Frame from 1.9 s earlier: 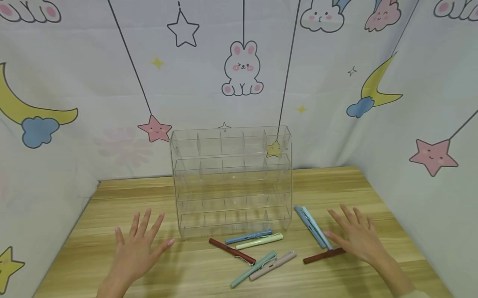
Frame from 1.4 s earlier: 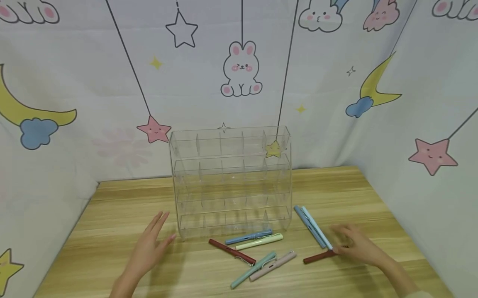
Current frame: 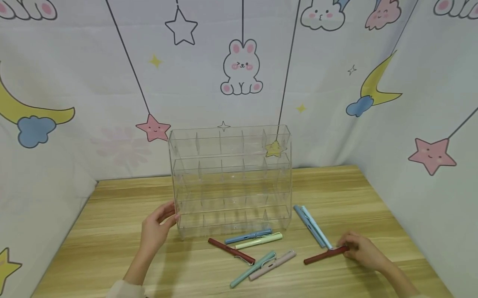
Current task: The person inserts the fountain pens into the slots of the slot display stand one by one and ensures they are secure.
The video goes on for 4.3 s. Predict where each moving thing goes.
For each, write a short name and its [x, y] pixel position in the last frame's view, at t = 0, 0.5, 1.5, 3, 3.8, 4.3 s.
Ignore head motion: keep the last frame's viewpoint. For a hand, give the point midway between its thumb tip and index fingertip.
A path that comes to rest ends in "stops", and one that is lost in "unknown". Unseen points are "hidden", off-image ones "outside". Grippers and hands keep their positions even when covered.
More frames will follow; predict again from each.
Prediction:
dark red fountain pen: [326, 255] [326, 254] [298, 224] [232, 196] [213, 194] [203, 195]
right hand: [334, 249] [335, 249] [312, 223] [247, 194] [221, 189] [208, 188]

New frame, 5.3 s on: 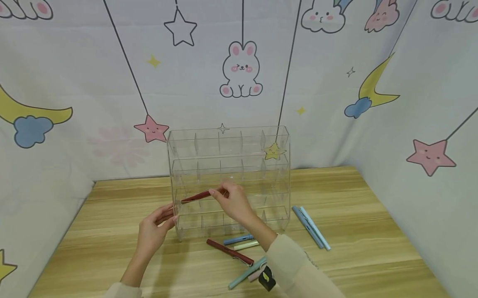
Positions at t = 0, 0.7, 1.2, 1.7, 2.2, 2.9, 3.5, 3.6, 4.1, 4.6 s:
light blue fountain pen: [315, 228] [315, 228] [315, 228] [315, 228] [315, 228] [315, 228] [317, 228] [317, 228] [320, 226] [312, 218]
right hand: [208, 192] [207, 192] [213, 192] [244, 190] [288, 193] [309, 213] [307, 218] [307, 218] [309, 215] [303, 207]

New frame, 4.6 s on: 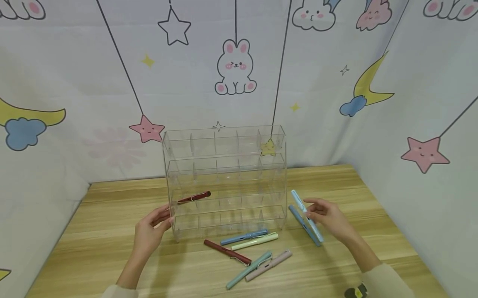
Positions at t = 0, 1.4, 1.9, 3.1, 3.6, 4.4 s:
light blue fountain pen: [307, 215] [252, 208] [246, 200] [234, 191] [234, 184] [219, 194]
right hand: [299, 206] [245, 202] [241, 189] [237, 177] [235, 178] [226, 192]

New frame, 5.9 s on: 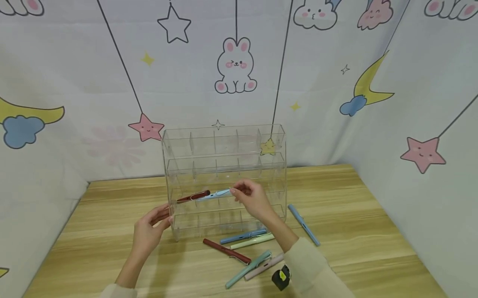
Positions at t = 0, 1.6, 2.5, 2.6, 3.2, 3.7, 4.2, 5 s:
medium blue fountain pen: [304, 225] [304, 225] [304, 225] [304, 225] [306, 224] [304, 213] [297, 205] [268, 207]
right hand: [228, 190] [289, 193] [294, 215] [295, 216] [296, 215] [294, 206] [287, 198] [259, 200]

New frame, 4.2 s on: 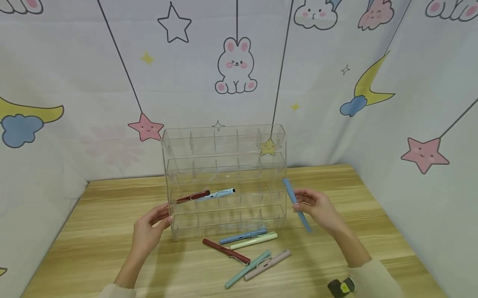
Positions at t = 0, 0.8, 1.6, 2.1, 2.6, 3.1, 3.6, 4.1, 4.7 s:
medium blue fountain pen: [297, 205] [267, 207] [254, 195] [256, 177] [248, 187] [240, 191] stops
right hand: [287, 198] [258, 201] [252, 176] [254, 166] [249, 175] [243, 186] [248, 185] [251, 189] [252, 190]

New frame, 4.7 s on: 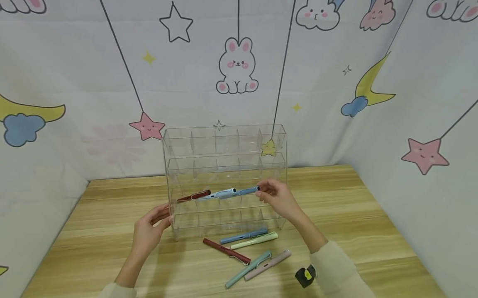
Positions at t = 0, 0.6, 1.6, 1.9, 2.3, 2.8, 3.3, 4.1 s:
dusty pink fountain pen: [267, 265] [267, 265] [268, 265] [271, 269] [269, 267] [271, 268] [280, 231] [283, 190]
right hand: [252, 190] [265, 220] [279, 255] [280, 256] [281, 257] [284, 256] [295, 223] [288, 188]

